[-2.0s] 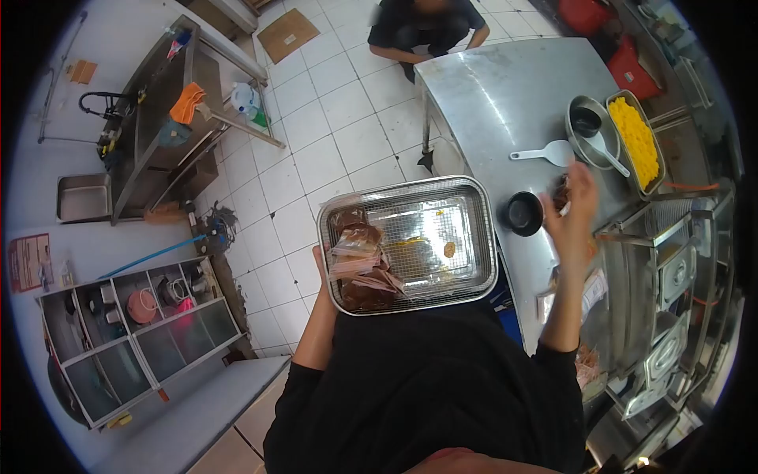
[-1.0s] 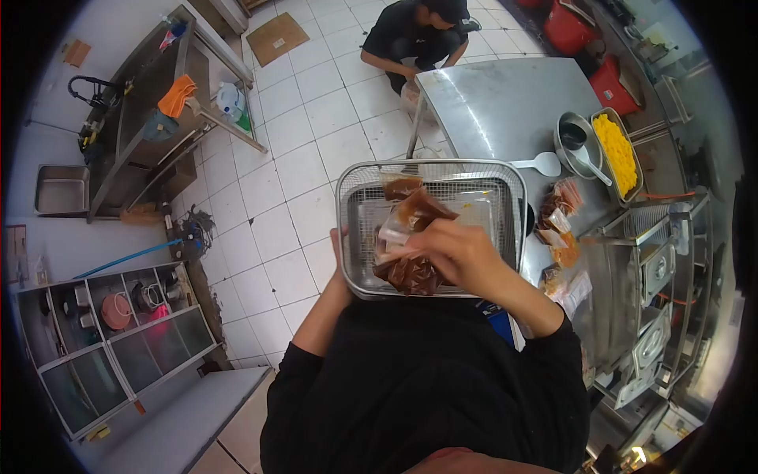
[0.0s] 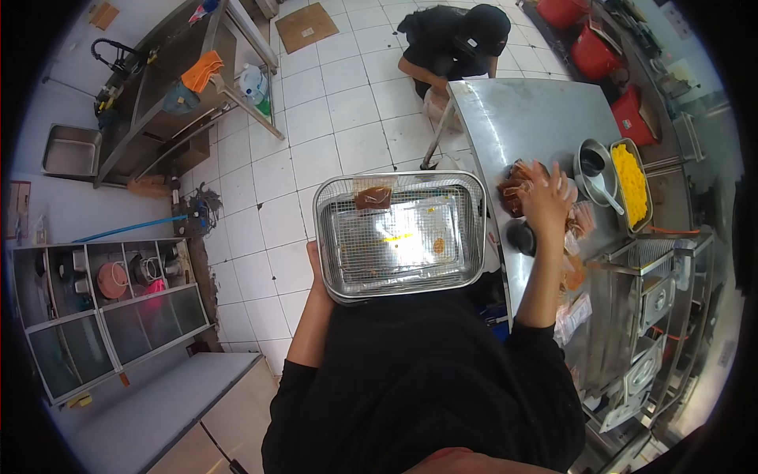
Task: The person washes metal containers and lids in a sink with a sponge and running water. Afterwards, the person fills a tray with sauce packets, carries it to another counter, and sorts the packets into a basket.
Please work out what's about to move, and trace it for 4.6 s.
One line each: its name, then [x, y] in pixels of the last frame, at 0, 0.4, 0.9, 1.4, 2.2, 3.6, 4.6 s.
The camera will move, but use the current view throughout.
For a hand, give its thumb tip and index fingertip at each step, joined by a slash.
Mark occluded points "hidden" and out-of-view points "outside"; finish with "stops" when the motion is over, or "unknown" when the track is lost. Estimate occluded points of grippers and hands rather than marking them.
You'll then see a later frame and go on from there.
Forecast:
steel tray: [403, 241] [414, 242] [389, 232] [332, 231] [391, 165] [162, 34] [163, 23]
wire mesh basket: [400, 235] [418, 236] [388, 227] [328, 224] [393, 140] [201, 9] outside
single brown sauce packet: [372, 197] [395, 197] [528, 158] [493, 168] stops
left hand: [307, 236]/[343, 225] [330, 229]/[362, 226] [306, 236]/[332, 224] [272, 259]/[287, 244] [338, 185]/[359, 175] [176, 45]/[161, 36] [159, 44]/[146, 41]
right hand: [535, 190]/[536, 162] [408, 187]/[404, 176] [548, 147]/[547, 143] [311, 168]/[297, 146] [377, 198]/[384, 192] [222, 2]/[231, 8] outside

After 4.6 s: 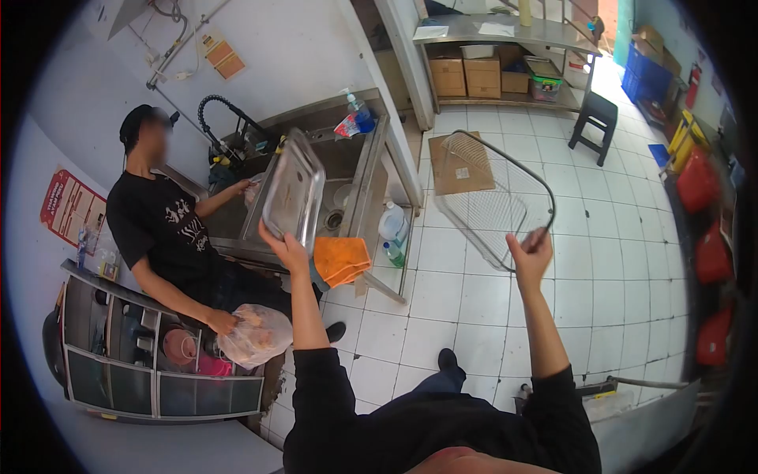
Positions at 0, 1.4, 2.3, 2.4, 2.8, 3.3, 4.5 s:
steel tray: [293, 193] [601, 451] [608, 451] stops
wire mesh basket: [494, 199] [618, 464] [608, 450] [608, 450] [607, 450] [611, 445] [611, 443]
small stack of brown sauce packets: hidden outside outside outside outside hidden [596, 445]
left hand: [284, 234]/[262, 219] [579, 438]/[580, 447] [602, 429]/[603, 407] [606, 425]/[607, 404] [611, 422]/[608, 407] [625, 410]/[619, 409] [612, 417]/[613, 407]
right hand: [507, 233]/[529, 243] outside/[581, 470] outside outside outside unknown

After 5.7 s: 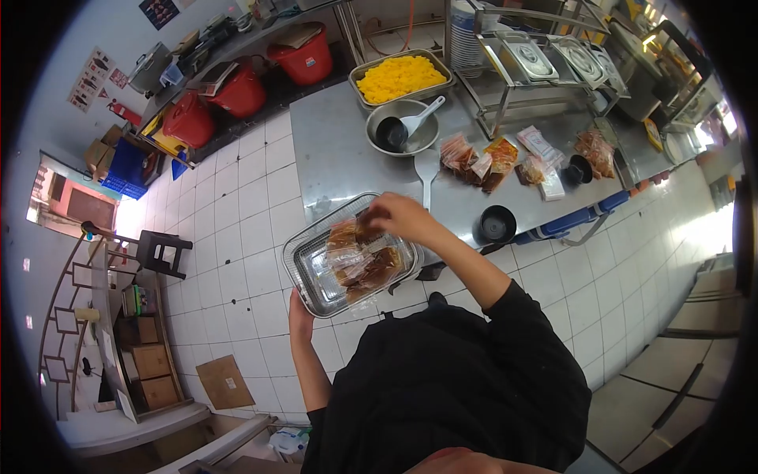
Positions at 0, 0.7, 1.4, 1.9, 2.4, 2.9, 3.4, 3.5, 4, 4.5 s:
steel tray: [353, 258] [355, 259] [354, 258] [353, 257] [350, 265] [349, 275] [415, 286] [468, 282] [622, 261] [680, 226]
wire mesh basket: [348, 255] [349, 256] [348, 257] [348, 255] [347, 264] [346, 274] [412, 285] [465, 282] [621, 259] [680, 225]
bunch of brown sauce packets: [359, 255] [362, 258] [361, 255] [362, 253] [359, 262] [357, 271] [426, 289] [478, 287] [626, 263] [683, 229]
bunch of dark sauce packets: [465, 160] [465, 160] [470, 168] [468, 167] [334, 250] [333, 257] [401, 262] [450, 255] [613, 230] [675, 210]
small clear bag of sauce: [531, 171] [531, 171] [531, 171] [531, 171] [531, 171] [507, 164] [443, 267] [488, 266] [624, 253] [679, 232]
left hand: [294, 288]/[307, 280] [299, 294]/[312, 286] [300, 302]/[312, 293] [292, 293]/[306, 285] [305, 302]/[316, 291] [311, 322]/[322, 303] [350, 318]/[368, 297] [407, 310]/[422, 286] [599, 257]/[602, 251] [672, 210]/[670, 212]
right hand: [378, 226]/[373, 210] [397, 217]/[391, 203] [478, 170]/[456, 158] [478, 163]/[467, 154] [414, 213]/[406, 203] [510, 169]/[509, 168] [570, 295]/[578, 280] [599, 310]/[608, 297] [634, 323]/[638, 311] [652, 342]/[651, 344]

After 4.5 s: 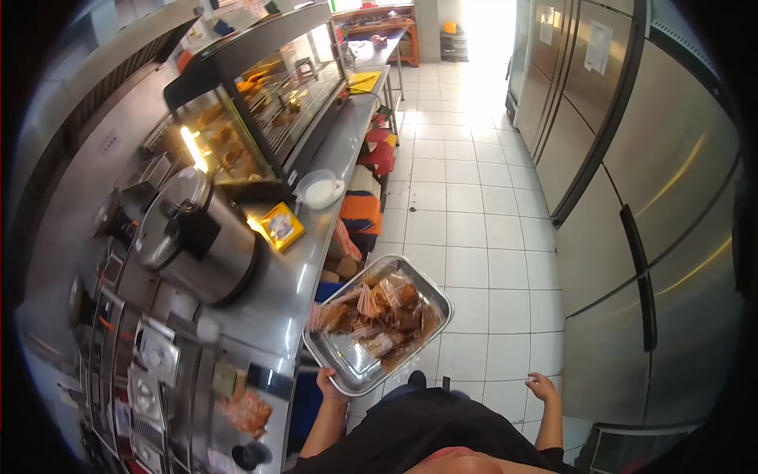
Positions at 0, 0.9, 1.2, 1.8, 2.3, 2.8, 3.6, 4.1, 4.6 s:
steel tray: [379, 325] [414, 145] [408, 110] [400, 61] [376, 61] [368, 68] [370, 57] stops
wire mesh basket: [378, 325] [414, 145] [408, 110] [400, 60] [376, 61] [368, 68] [369, 57] stops
bunch of brown sauce packets: [387, 320] [417, 141] [411, 107] [401, 59] [377, 59] [369, 66] [370, 55] stops
left hand: [330, 370]/[342, 351] [398, 145]/[401, 145] [397, 105]/[399, 105] [400, 55]/[399, 55] [377, 57]/[375, 57] [363, 60]/[358, 64] [343, 34]/[339, 34] stops
right hand: [525, 384]/[530, 375] [490, 136]/[489, 141] [485, 129]/[484, 138] [480, 103]/[476, 112] [426, 40]/[423, 43] [378, 32]/[376, 33] [336, 26]/[334, 29] stops

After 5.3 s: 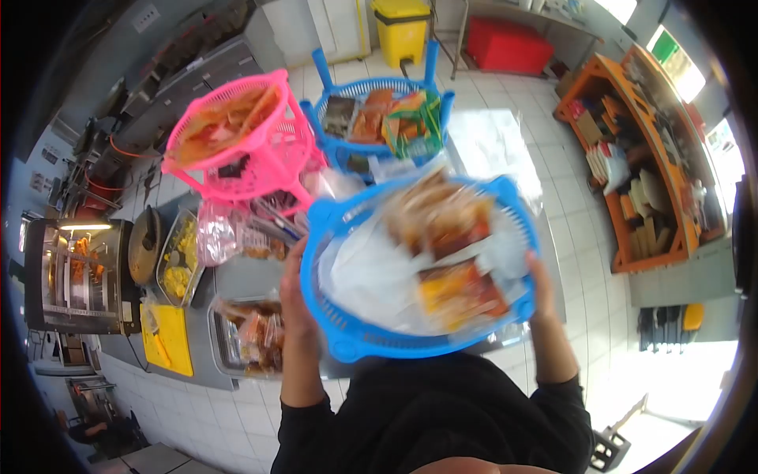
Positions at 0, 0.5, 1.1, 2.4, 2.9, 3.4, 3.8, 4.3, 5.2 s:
blue plastic basket with paper liner: [419, 268] [382, 333] [385, 324] stops
stack of brown sauce packets: [438, 216] [368, 323] [379, 323] [370, 326] [366, 336] [369, 322] [408, 348] [415, 358] [405, 355]
orange and brown sauce packets: [461, 294] [389, 358] [386, 360] [379, 337] [376, 346] [384, 351] [402, 359] hidden hidden
left hand: [292, 270]/[312, 239] [340, 358]/[320, 329] [368, 330]/[351, 310] [354, 329]/[358, 308] [354, 328]/[348, 297] [360, 326]/[354, 319] [400, 346]/[400, 341] [410, 364]/[417, 347] [392, 367]/[371, 325]
right hand: [527, 253]/[505, 242] [428, 332]/[432, 325] [403, 380]/[393, 371] [384, 334]/[382, 320] [379, 344]/[368, 329] [394, 360]/[397, 355] [407, 369]/[408, 366] [413, 368]/[424, 346] [407, 356]/[409, 349]

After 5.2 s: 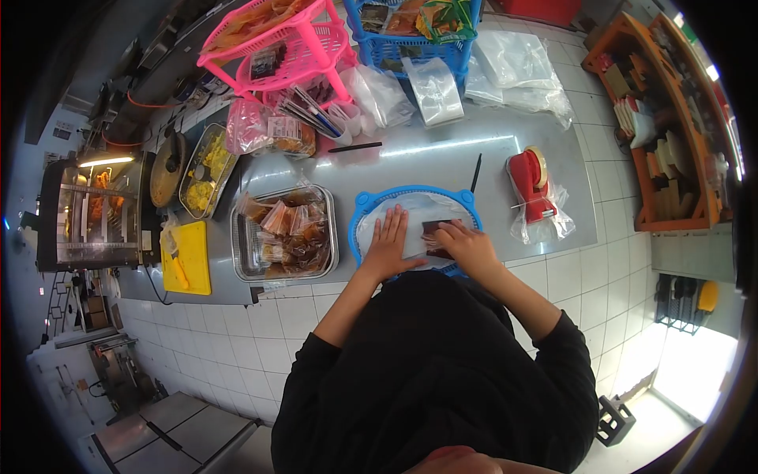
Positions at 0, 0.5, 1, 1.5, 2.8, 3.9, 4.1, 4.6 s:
stack of brown sauce packets: [441, 238] [444, 245] [445, 248] [450, 244] [459, 215] [452, 246] [444, 236] [436, 241]
left hand: [424, 261]/[404, 212] [420, 257]/[423, 210] [424, 262]/[423, 247] [429, 258]/[430, 236] [410, 285]/[407, 267] [415, 274]/[410, 259] [348, 271]/[339, 279] [257, 258]/[252, 258]
right hand: [442, 243]/[445, 232] [445, 268]/[439, 240] [454, 243]/[446, 228] [461, 239]/[458, 216] [485, 209]/[473, 183] [471, 235]/[466, 210] [456, 229]/[456, 194] [436, 223]/[441, 206]

